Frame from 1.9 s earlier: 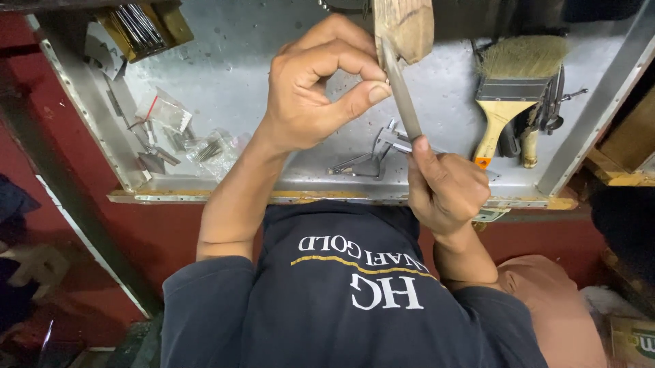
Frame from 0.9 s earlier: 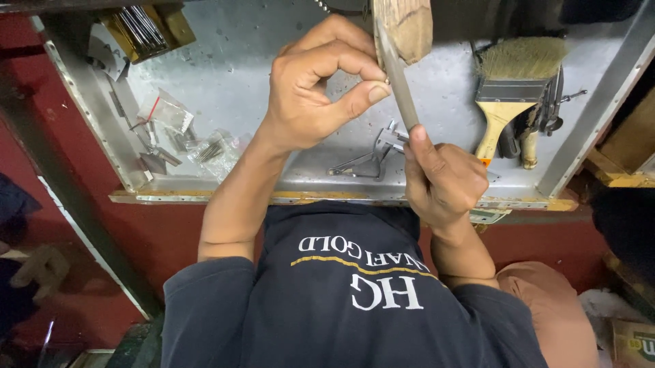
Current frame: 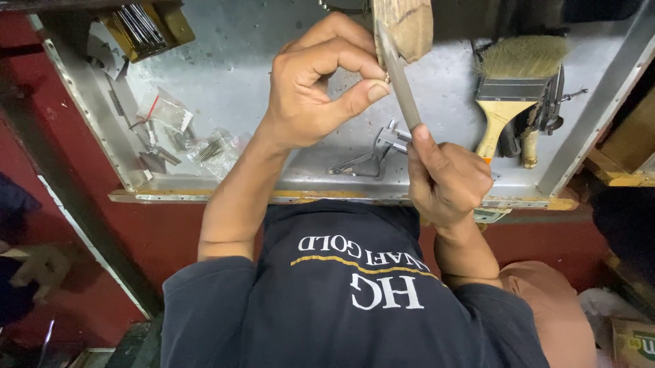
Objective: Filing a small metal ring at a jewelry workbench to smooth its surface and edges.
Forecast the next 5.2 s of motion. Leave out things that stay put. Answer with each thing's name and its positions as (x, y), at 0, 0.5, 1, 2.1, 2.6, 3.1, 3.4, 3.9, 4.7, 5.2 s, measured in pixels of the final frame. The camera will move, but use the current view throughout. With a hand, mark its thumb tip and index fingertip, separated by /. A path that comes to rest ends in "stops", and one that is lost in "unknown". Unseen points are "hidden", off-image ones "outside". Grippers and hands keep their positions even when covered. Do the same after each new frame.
metal hand file: (400, 84) (407, 90) (400, 91) (407, 70) (406, 92) (399, 96) (407, 82) (398, 96) (395, 95) (410, 93)

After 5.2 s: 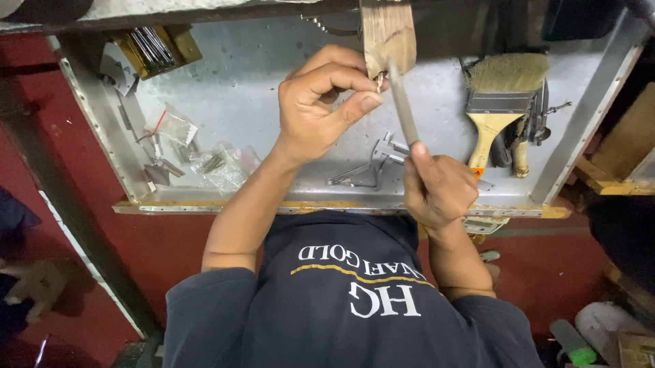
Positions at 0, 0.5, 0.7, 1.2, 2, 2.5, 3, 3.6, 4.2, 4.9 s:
small gold ring: (380, 82) (377, 142) (381, 158) (389, 161) (372, 121) (358, 115) (353, 113) (350, 116) (337, 104) (359, 98)
metal hand file: (403, 107) (428, 114) (418, 119) (432, 131) (305, 348) (310, 358) outside (314, 365) (331, 341) (496, 138)
left hand: (379, 97)/(375, 86) (370, 142)/(376, 134) (378, 154)/(384, 149) (388, 158)/(389, 137) (366, 120)/(366, 111) (358, 125)/(351, 116) (358, 125)/(343, 118) (354, 128)/(323, 89) (341, 115)/(315, 63) (359, 101)/(356, 87)
right hand: (414, 155)/(419, 147) (404, 159)/(416, 134) (383, 160)/(389, 153) (384, 168)/(395, 165) outside/(291, 350) outside/(331, 367) outside outside (344, 300)/(313, 321) (453, 162)/(458, 142)

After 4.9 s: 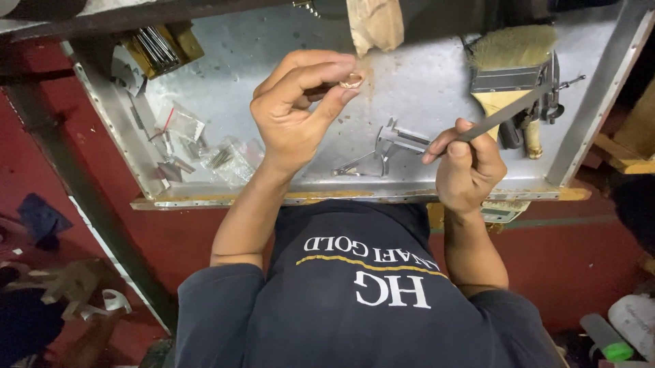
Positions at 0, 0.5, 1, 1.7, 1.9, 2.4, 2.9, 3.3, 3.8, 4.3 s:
small gold ring: (351, 80) (355, 80) (369, 67) stops
metal hand file: (501, 116) (432, 111) (397, 104) (395, 113) (392, 100) (393, 109) (390, 96) (402, 83) (391, 101) (393, 105)
left hand: (352, 83)/(346, 68) (372, 99)/(357, 82) (371, 78)/(366, 72) stops
right hand: (457, 144)/(461, 123) (427, 155)/(436, 130) (414, 150)/(416, 143) (414, 154)/(413, 148) (409, 146)/(411, 137) (413, 149)/(410, 144) (410, 141)/(408, 136) (415, 133)/(417, 126) (413, 143)/(412, 138) (414, 148)/(414, 142)

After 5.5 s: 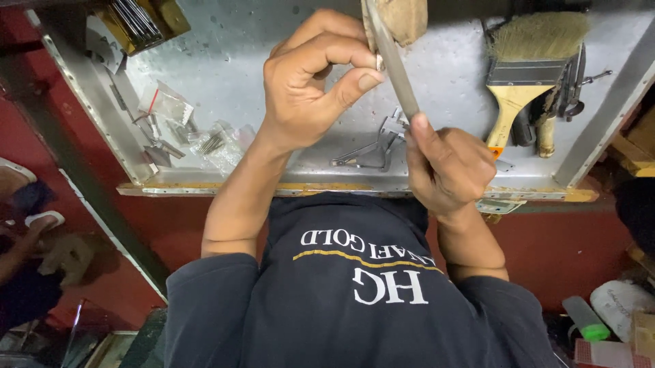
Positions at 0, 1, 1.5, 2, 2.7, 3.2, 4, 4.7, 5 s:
small gold ring: (379, 62) (374, 63) (374, 62) (359, 120) (347, 149) hidden hidden hidden hidden
metal hand file: (395, 67) (393, 72) (393, 81) (430, 73) (424, 75) (423, 81) (427, 86) (427, 90) (446, 116)
left hand: (381, 73)/(377, 62) (375, 72)/(372, 65) (375, 71)/(371, 64) (362, 137)/(335, 94) (340, 160)/(342, 138) (407, 36)/(395, 16) (421, 25)/outside (437, 10)/(450, 21) (406, 104)/(402, 57)
right hand: (416, 126)/(421, 118) (423, 133)/(423, 125) (419, 142)/(425, 136) (438, 143)/(441, 127) (433, 133)/(445, 118) (458, 142)/(461, 124) (481, 126)/(478, 124) (483, 123)/(473, 120) (492, 169)/(502, 153)

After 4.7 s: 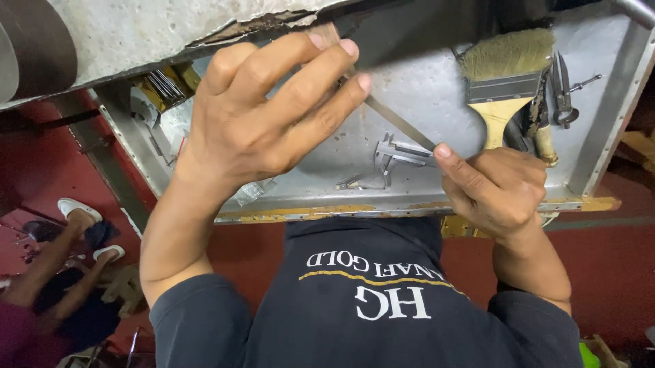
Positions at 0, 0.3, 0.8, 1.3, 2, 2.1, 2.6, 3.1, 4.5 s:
small gold ring: hidden hidden (371, 193) (375, 181) (330, 90) (329, 91) hidden hidden hidden
metal hand file: (399, 123) (423, 143) (378, 117) (391, 111) (392, 122) (389, 125) (390, 129) (389, 114) (397, 113)
left hand: (355, 73)/(366, 80) (351, 143)/(337, 109) (376, 219)/(379, 176) (380, 204)/(373, 167) (331, 93)/(331, 66) (331, 92)/(327, 68) (321, 82)/(325, 74) (325, 57)/(327, 71) (322, 51)/(320, 71)
right hand: (458, 146)/(441, 146) (473, 190)/(481, 173) (387, 187)/(395, 179) (399, 183)/(404, 171) (439, 165)/(438, 160) (436, 165)/(435, 162) (436, 173)/(431, 170) (429, 149)/(426, 145) (442, 149)/(436, 148)

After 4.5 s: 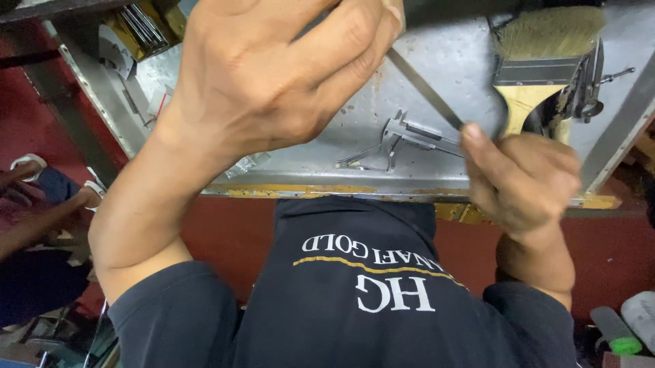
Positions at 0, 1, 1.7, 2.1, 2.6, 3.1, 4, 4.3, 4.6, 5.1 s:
metal hand file: (426, 89) (438, 83) (434, 82) (420, 74) (417, 75) (416, 85) (422, 85) (409, 78) (409, 77) (418, 78)
left hand: outside/(370, 21) outside/(362, 21) outside/(355, 30) outside/(353, 20) outside/(391, 10) (391, 39)/(390, 3) (390, 42)/(389, 14) (391, 41)/(388, 10) (389, 43)/(394, 5) (389, 34)/(399, 10)
right hand: (471, 135)/(467, 133) (515, 122)/(492, 130) (489, 119)/(480, 120) (482, 108)/(470, 105) (467, 112)/(468, 106) (490, 123)/(477, 125) (494, 121)/(480, 129) (464, 112)/(460, 114) (458, 108)/(460, 110) (474, 113)/(467, 114)

